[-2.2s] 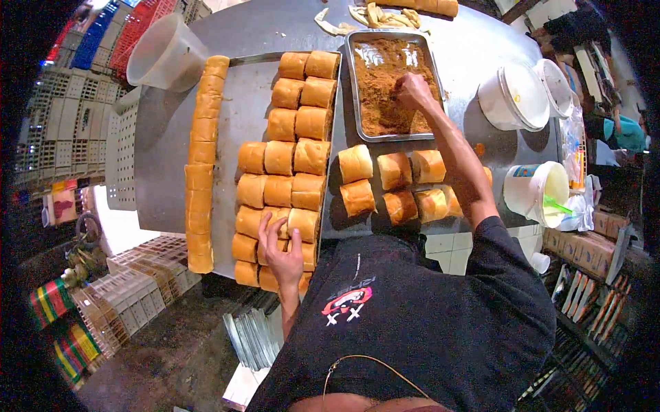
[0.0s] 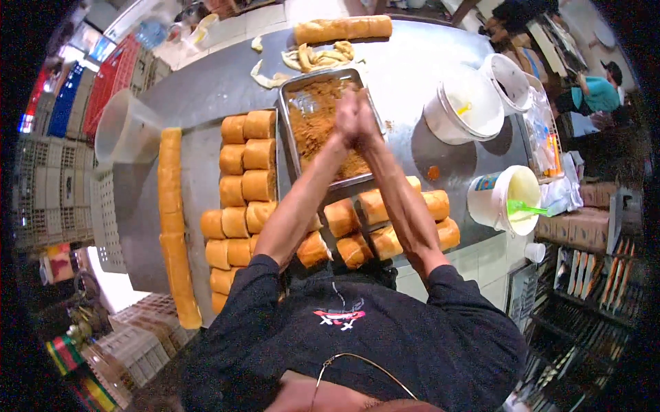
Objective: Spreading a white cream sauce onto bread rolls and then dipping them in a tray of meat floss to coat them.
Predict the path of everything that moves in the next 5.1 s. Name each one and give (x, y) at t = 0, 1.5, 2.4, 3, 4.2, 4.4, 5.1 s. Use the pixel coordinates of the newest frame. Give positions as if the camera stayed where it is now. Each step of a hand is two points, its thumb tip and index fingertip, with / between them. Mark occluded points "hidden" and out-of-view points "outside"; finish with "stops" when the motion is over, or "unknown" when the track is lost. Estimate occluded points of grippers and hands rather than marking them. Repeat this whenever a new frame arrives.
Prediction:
pale golden bread roll: (308, 220) (308, 220) (277, 183) (315, 120) (182, 204) (199, 211) (199, 211)
browned bread roll: (312, 249) (312, 249) (312, 249) (312, 249) (312, 249) (312, 249) (306, 117)
left hand: (342, 85)/(342, 92) (214, 115)/(254, 84) (204, 298)/(205, 281) (212, 296)/(213, 280) (217, 351)/(213, 342) (223, 352)/(219, 345) (223, 334)/(220, 324)
right hand: (366, 94)/(348, 91) (318, 132)/(311, 115) (286, 205)/(282, 172) (317, 130)/(317, 95) (191, 208)/(189, 180) (218, 205)/(213, 185) (303, 128)/(315, 97)

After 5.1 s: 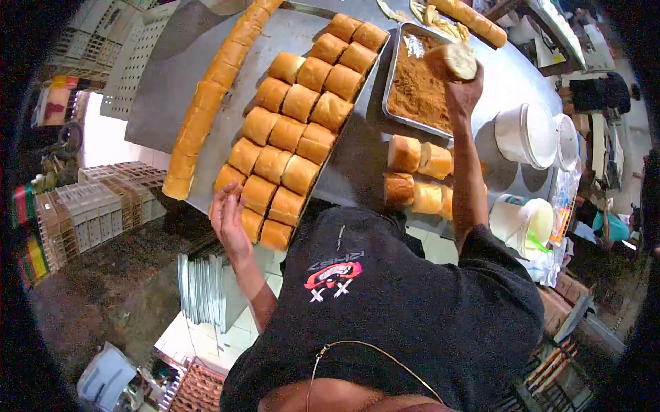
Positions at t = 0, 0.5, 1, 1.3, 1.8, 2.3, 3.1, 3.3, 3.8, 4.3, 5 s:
browned bread roll: (452, 62) (436, 69) (466, 43) (435, 71) (304, 21) (301, 41) stops
golden bread roll: (404, 153) (404, 153) (404, 153) (404, 153) (404, 153) (404, 153) (432, 79) (431, 68) (466, 38) (422, 51) (315, 19)
left hand: (228, 197)/(230, 185) (238, 195)/(236, 182) (234, 199)/(235, 187) (234, 194)/(233, 182) (226, 197)/(226, 187) (222, 201)/(223, 191) (250, 180)/(248, 169) (251, 182)/(248, 170) (246, 196)/(240, 184) (234, 208)/(227, 197) (225, 209)/(220, 200)
right hand: (440, 67)/(463, 55) (427, 76)/(455, 53) (460, 49)/(482, 33) (426, 78)/(436, 59) (299, 32)/(315, 10) (388, 126)/(383, 105) (426, 90)/(450, 73) (425, 77)/(450, 55) (456, 44)/(477, 30) (415, 60)/(421, 39) (354, 35)/(368, 18)

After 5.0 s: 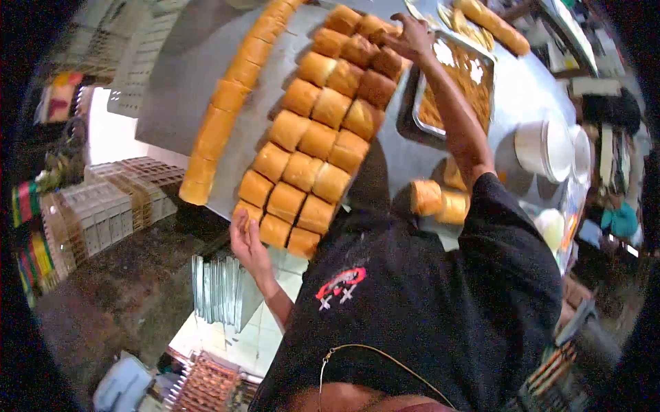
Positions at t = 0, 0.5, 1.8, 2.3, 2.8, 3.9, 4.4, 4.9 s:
dark-crusted bread roll: (426, 197) (423, 194) (490, 63) (447, 76) (203, 189) (222, 205) stops
golden bread roll: (454, 173) (454, 173) (454, 173) (454, 173) hidden (456, 167) (460, 108) (452, 85)
left hand: (251, 221)/(244, 211) (275, 187)/(269, 173) (280, 206)/(271, 193) (264, 222)/(253, 212) (250, 259)/(241, 255) (268, 198)/(260, 184) (297, 199)/(287, 185) (296, 194)/(286, 181)
right hand: (379, 39)/(393, 21) (427, 183)/(425, 172) (472, 65)/(503, 50) (441, 87)/(441, 63) (212, 199)/(208, 167) (451, 179)/(455, 149) (446, 111)/(472, 100) (439, 92)/(449, 71)

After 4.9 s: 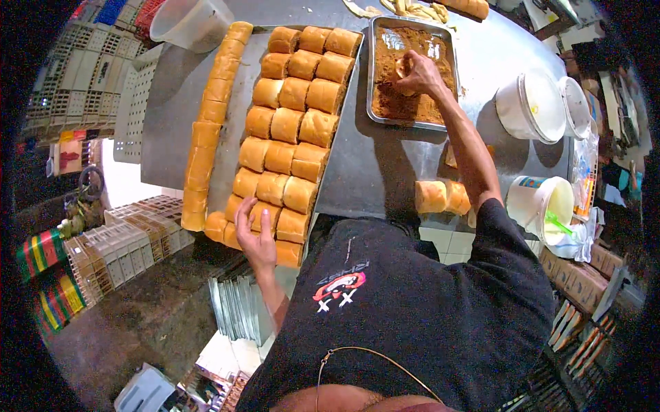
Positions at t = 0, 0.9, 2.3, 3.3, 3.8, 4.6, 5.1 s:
golden bread roll: (406, 70) (241, 136) (217, 205) stops
golden bread roll: (454, 156) hidden (434, 141) (417, 36) (350, 71) (222, 178) (222, 178)
light golden bread roll: (431, 197) (431, 197) (431, 197) (431, 197) (431, 197) (424, 154) (416, 121)
left hand: (263, 211)/(255, 201) (246, 252)/(235, 247) (247, 222)/(239, 212) (254, 219)/(245, 209) (243, 237)/(234, 231) (234, 242)/(225, 234) (260, 206)/(250, 195)
right hand: (397, 81)/(404, 57) (247, 142)/(244, 113) (432, 148)/(437, 124) (400, 53)/(418, 23) (350, 77)/(353, 50) (346, 177)/(345, 149) (416, 137)/(424, 104)

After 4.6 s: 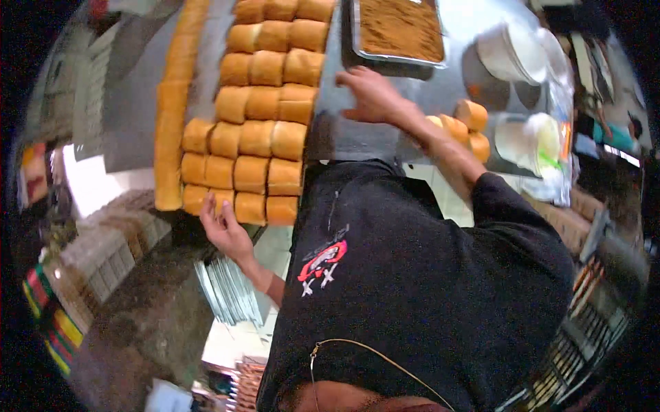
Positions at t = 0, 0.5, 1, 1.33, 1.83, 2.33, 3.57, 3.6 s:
light golden bread roll: (426, 89) (421, 55) (404, 11) (399, 14) (400, 15) (194, 87) (220, 87) (220, 87)
left hand: (224, 202)/(211, 195) (254, 150)/(241, 139) (264, 159)/(250, 150) (261, 153)/(247, 143) (238, 195)/(226, 188) (230, 221)/(218, 217) (277, 130)/(268, 117) (282, 127)/(273, 114)
right hand: (344, 115)/(342, 85) (417, 74)/(425, 42) (389, 23)/(411, 2) (392, 25)/(395, 2) (391, 24)/(398, 3) (213, 86)/(213, 51) (449, 126)/(447, 108) (447, 132)/(446, 114)

